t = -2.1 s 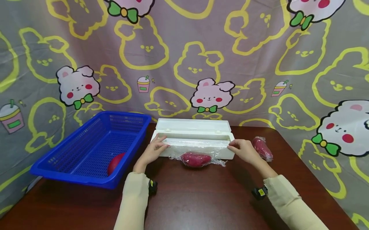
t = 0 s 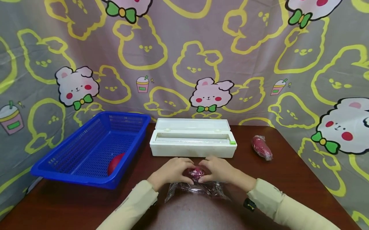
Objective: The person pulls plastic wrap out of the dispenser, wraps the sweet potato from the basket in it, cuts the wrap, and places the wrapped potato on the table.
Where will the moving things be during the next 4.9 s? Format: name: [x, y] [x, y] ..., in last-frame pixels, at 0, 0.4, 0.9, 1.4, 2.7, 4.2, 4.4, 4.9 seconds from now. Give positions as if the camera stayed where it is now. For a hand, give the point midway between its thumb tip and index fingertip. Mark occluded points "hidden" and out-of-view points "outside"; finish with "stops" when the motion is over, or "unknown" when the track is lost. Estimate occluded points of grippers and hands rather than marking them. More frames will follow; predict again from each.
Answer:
plastic-wrapped sweet potato: [196, 172] [196, 172] [197, 173] [200, 186] [199, 175] [205, 168] [211, 164] [232, 157]
left hand: [195, 176] [192, 174] [190, 172] [191, 188] [186, 176] [193, 165] [193, 165] [195, 170]
right hand: [199, 174] [200, 176] [201, 177] [208, 188] [210, 177] [211, 168] [218, 165] [238, 159]

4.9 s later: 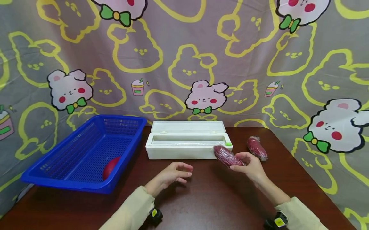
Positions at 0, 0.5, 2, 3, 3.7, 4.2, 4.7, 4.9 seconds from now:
plastic-wrapped sweet potato: [228, 158] [237, 152] [237, 152] [236, 158] stops
left hand: [192, 172] [194, 175] [194, 178] [166, 144] [164, 145] [163, 146] [164, 142] [164, 141]
right hand: [234, 160] [242, 157] [239, 156] [218, 142] [217, 141] [217, 146] [218, 141] [216, 138]

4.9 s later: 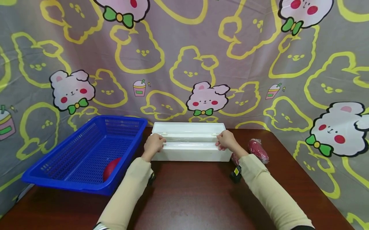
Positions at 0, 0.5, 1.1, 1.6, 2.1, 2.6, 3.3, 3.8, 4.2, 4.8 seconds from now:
sheet of clear plastic wrap: [191, 142] [190, 141] [191, 139] [191, 137] [190, 137] [190, 135] [191, 133] [192, 132] stops
left hand: [164, 142] [164, 138] [164, 135] [163, 132] [163, 129] [163, 127] [163, 124] [163, 121] [164, 119] [164, 116]
right hand: [217, 140] [215, 137] [218, 133] [218, 131] [218, 130] [219, 127] [221, 124] [221, 121] [222, 120] [223, 117]

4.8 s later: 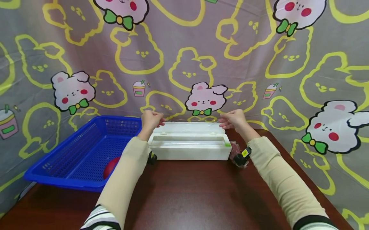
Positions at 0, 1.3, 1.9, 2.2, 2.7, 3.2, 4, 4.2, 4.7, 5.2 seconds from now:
sheet of clear plastic wrap: [191, 128] [191, 126] [191, 123] [191, 122] [191, 120] [192, 119] [191, 116] stops
left hand: [163, 115] [162, 107] [162, 104] [161, 102] [161, 99] [161, 97] [160, 92] [160, 91] [160, 88] [159, 86]
right hand: [221, 116] [222, 108] [222, 105] [223, 103] [224, 100] [224, 97] [225, 92] [226, 90] [227, 88] [229, 84]

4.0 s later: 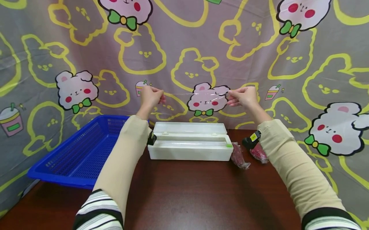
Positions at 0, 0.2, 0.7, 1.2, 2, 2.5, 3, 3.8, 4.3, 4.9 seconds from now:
sheet of clear plastic wrap: [193, 116] [193, 116] [194, 115] [193, 114] [196, 122] [198, 146] [199, 175] [195, 181] stops
left hand: [163, 92] [163, 91] [163, 88] [162, 86] [160, 104] [160, 141] [162, 185] [163, 204] [165, 204] [160, 202]
right hand: [228, 93] [228, 91] [229, 88] [231, 85] [241, 103] [248, 143] [248, 176] [235, 201] [231, 203] [231, 204]

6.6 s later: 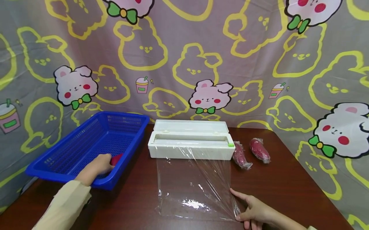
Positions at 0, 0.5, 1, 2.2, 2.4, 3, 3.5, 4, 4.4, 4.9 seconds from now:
red sweet potato: [115, 158] [115, 156] [107, 146] [180, 164] [190, 174] [201, 198] [200, 199] [199, 200] [199, 200] [199, 194]
sheet of clear plastic wrap: [195, 183] [195, 183] [195, 183] [196, 183] [197, 187] [196, 180] [196, 180] [195, 180] [195, 180] [196, 175]

